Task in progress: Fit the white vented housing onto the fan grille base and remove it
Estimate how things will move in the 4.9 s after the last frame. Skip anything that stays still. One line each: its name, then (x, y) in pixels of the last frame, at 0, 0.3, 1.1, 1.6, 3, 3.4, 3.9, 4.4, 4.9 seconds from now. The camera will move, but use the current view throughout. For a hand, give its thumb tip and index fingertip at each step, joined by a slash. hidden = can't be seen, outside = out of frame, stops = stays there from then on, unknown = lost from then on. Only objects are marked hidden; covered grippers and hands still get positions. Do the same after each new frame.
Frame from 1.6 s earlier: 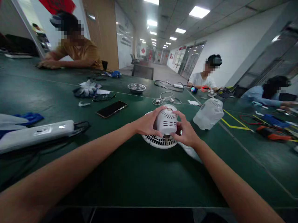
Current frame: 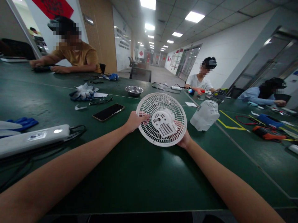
white vented motor housing: (179, 116) (184, 116) (187, 121) (187, 121) hidden hidden hidden hidden hidden
stack of nested white housings: (205, 116) (205, 116) (206, 115) (214, 105) (206, 113) stops

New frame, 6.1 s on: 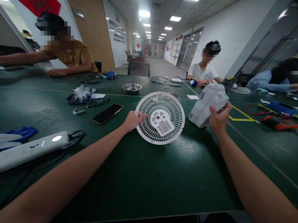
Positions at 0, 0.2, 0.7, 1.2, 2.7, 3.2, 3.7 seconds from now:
white round fan grille base with motor: (160, 118) (160, 118) (161, 118) (162, 117) (166, 118) (157, 130) (157, 130)
stack of nested white housings: (208, 105) (209, 106) (208, 107) (207, 111) stops
white vented motor housing: hidden hidden hidden (207, 98) hidden (179, 112) (178, 112)
left hand: (146, 115)/(146, 116) (147, 116)/(146, 116) (149, 113)/(146, 117) (148, 114)/(147, 116) (138, 104)/(145, 112) (148, 113)/(146, 119) (148, 113)/(146, 119)
right hand: (210, 107)/(223, 101) (210, 108)/(224, 101) (208, 106)/(223, 98) (197, 111)/(217, 99) (178, 119)/(174, 113) (166, 131)/(170, 115) (177, 120)/(182, 108)

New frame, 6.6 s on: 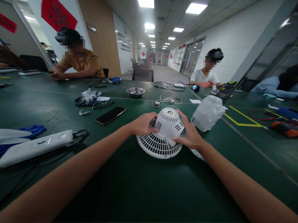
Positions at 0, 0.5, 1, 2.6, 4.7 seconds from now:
white round fan grille base with motor: (159, 140) (163, 142) (163, 142) (162, 131) (167, 121)
white vented motor housing: (169, 124) (169, 125) (168, 125) (172, 119) (182, 117)
left hand: (160, 131)/(164, 118) (165, 144)/(165, 105) (165, 142)/(166, 109) (148, 112)/(149, 113) (154, 121)/(154, 121)
right hand: (171, 137)/(176, 110) (174, 140)/(175, 114) (174, 142)/(173, 116) (175, 131)/(181, 108) (203, 118)/(221, 109)

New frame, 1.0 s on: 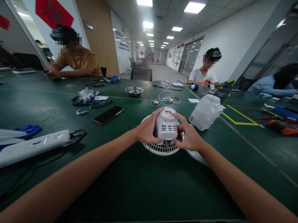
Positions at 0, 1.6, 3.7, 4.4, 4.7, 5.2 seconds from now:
white round fan grille base with motor: (161, 141) (160, 129) (166, 120) stops
stack of nested white housings: (206, 112) (206, 112) (208, 111) (207, 96) (195, 101) (214, 107)
white vented motor housing: (167, 124) (171, 117) (181, 116) (181, 116) hidden hidden
left hand: (163, 141)/(164, 107) (146, 111)/(147, 112) (153, 120)/(152, 120) stops
right hand: (173, 141)/(171, 114) (174, 129)/(179, 106) (201, 117)/(219, 108) (194, 108)/(209, 103) (187, 112)/(199, 107) (208, 112)/(224, 109)

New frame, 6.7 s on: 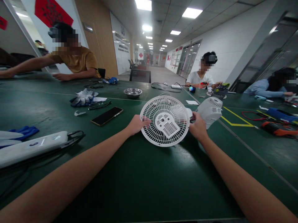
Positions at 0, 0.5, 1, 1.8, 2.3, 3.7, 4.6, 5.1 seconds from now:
white round fan grille base with motor: (165, 121) (164, 121) (165, 121) (164, 121) (165, 121) (156, 131) (155, 135) (155, 137)
stack of nested white housings: (210, 111) (210, 111) (206, 112) (204, 111) stops
white vented motor housing: (183, 115) (179, 117) (179, 117) (179, 117) (179, 117) (180, 116) (165, 120) (166, 121)
left hand: (151, 121)/(150, 122) (151, 121)/(150, 121) (151, 121)/(150, 122) (152, 121)/(150, 122) (151, 119)/(150, 122) (147, 116)/(149, 118) (152, 126)/(158, 113) (154, 127)/(158, 119)
right hand: (182, 119)/(190, 112) (196, 112)/(201, 111) (196, 119)/(211, 116) (203, 116)/(223, 107) (176, 122)/(172, 120) (179, 121)/(186, 112) (170, 128)/(173, 109) (170, 129)/(174, 109)

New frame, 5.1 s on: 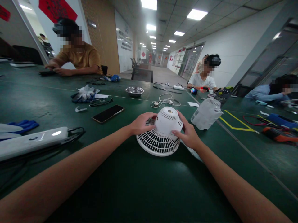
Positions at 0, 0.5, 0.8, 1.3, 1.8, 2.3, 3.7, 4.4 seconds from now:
white round fan grille base with motor: (158, 138) (157, 140) (158, 140) (160, 140) (160, 140) (160, 140) (162, 123) (162, 123)
white vented motor housing: (168, 122) (167, 123) (169, 124) (166, 124) (166, 125) (169, 122) (185, 117) (187, 120)
left hand: (156, 128)/(160, 119) (160, 132)/(161, 123) (160, 130)/(164, 119) (160, 141)/(163, 107) (161, 140)/(165, 111) (162, 132)/(164, 111) (151, 118)/(150, 117) (151, 118)/(150, 117)
right hand: (172, 131)/(176, 110) (170, 134)/(175, 110) (169, 135)/(175, 109) (170, 141)/(174, 115) (171, 141)/(171, 117) (172, 132)/(178, 111) (181, 123)/(190, 113) unknown

